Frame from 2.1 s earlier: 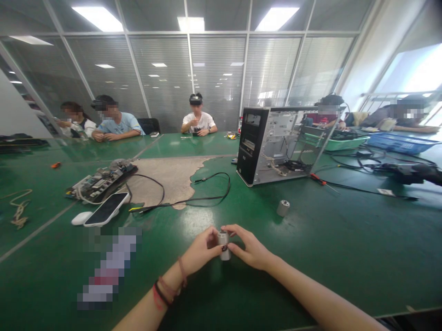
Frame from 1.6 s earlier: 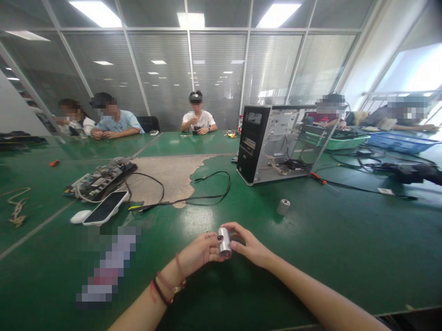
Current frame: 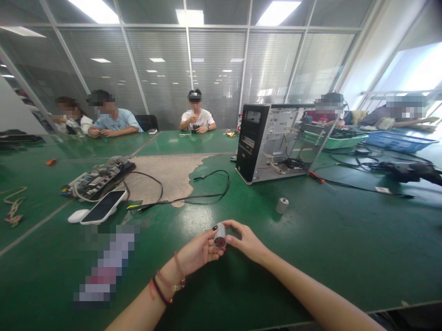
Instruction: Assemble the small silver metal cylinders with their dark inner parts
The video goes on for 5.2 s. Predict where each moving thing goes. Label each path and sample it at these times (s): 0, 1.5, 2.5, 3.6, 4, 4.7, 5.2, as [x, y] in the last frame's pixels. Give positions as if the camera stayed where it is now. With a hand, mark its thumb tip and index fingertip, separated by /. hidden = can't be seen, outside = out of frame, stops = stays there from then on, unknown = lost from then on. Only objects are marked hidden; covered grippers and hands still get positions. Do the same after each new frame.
left hand: [217, 229]/[224, 240] [225, 242]/[229, 234] [220, 241]/[226, 227] [222, 248]/[225, 235] [223, 250]/[225, 237] [203, 237]/[214, 232] [203, 235]/[213, 232]
right hand: [225, 238]/[220, 227] [229, 232]/[221, 226] [233, 237]/[226, 224] [232, 234]/[226, 226] [228, 239]/[221, 231] [223, 239]/[219, 237] [223, 238]/[219, 236]

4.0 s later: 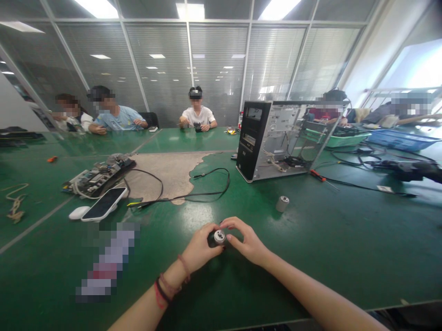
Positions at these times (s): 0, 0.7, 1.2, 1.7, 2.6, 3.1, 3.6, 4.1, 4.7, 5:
left hand: [223, 248]/[225, 234] [203, 234]/[214, 229] [202, 233]/[213, 229] [202, 232]/[212, 229] [202, 231]/[210, 230] [202, 232]/[209, 232] stops
right hand: [228, 237]/[221, 229] [223, 236]/[219, 234] [223, 235]/[218, 234] [232, 225]/[229, 224] [232, 235]/[226, 226] [221, 252]/[218, 234] [221, 254]/[219, 237] [221, 256]/[219, 238] [222, 259]/[218, 242] [228, 248]/[227, 236]

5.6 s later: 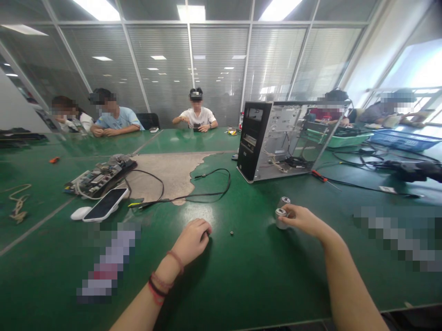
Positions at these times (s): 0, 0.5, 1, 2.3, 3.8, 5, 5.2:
silver metal cylinder: [281, 218] [295, 218] stops
silver metal cylinder: [285, 202] [285, 202] [285, 202] [285, 202] [285, 203] [219, 237] [219, 238]
small dark inner part: [232, 234] [232, 234] [232, 234] [301, 205] hidden hidden hidden
right hand: [280, 218]/[279, 216] [296, 219]/[295, 215] [248, 227]/[244, 221] [301, 208]/[300, 208] [283, 200]/[285, 196] [224, 244]/[220, 230] [224, 244]/[219, 230]

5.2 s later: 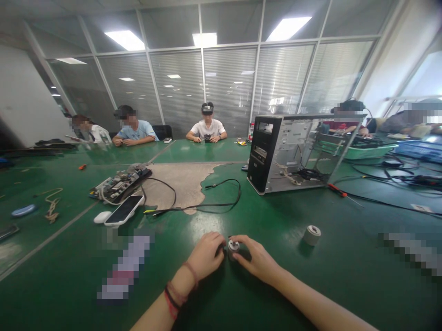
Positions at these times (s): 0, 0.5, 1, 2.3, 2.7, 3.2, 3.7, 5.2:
silver metal cylinder: [233, 249] [233, 250] [233, 246] [237, 245] [237, 246] [237, 247] [241, 244] [237, 250]
right hand: [237, 257]/[232, 242] [237, 258]/[231, 244] [237, 254]/[232, 240] [239, 246]/[239, 233] [238, 245]/[239, 233] [239, 243]/[239, 235] [244, 235]/[239, 236] [239, 238]/[238, 240]

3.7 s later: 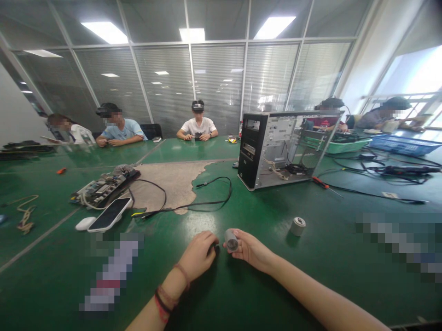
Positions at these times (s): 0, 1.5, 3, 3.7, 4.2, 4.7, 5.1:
silver metal cylinder: [231, 241] [228, 247] [224, 246] [223, 245] [223, 247] [222, 247] [221, 243]
left hand: [213, 248]/[220, 247] [213, 247]/[220, 246] [227, 258]/[227, 245] [222, 253]/[226, 244] stops
right hand: [234, 231]/[229, 233] [229, 235]/[229, 237] [228, 251]/[224, 235] stops

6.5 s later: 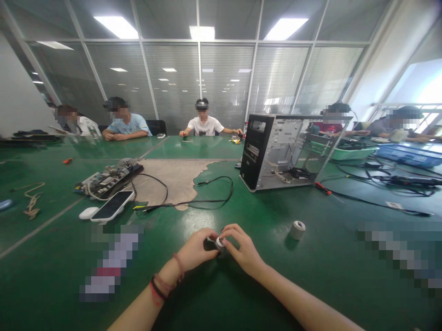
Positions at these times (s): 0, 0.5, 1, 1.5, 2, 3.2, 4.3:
silver metal cylinder: [221, 246] [222, 244] [222, 245] [222, 245] [222, 243] [275, 209] [276, 210]
small dark inner part: hidden [229, 230] hidden hidden hidden [230, 243] hidden
left hand: [216, 253]/[221, 244] [217, 251]/[221, 243] [217, 251]/[222, 243] [214, 251]/[221, 242] [211, 243]/[219, 241] stops
right hand: [225, 241]/[221, 240] [233, 233]/[229, 231] [232, 244]/[230, 244] [231, 251]/[224, 235] [222, 253]/[219, 238] [273, 210]/[278, 200] [231, 244]/[231, 242]

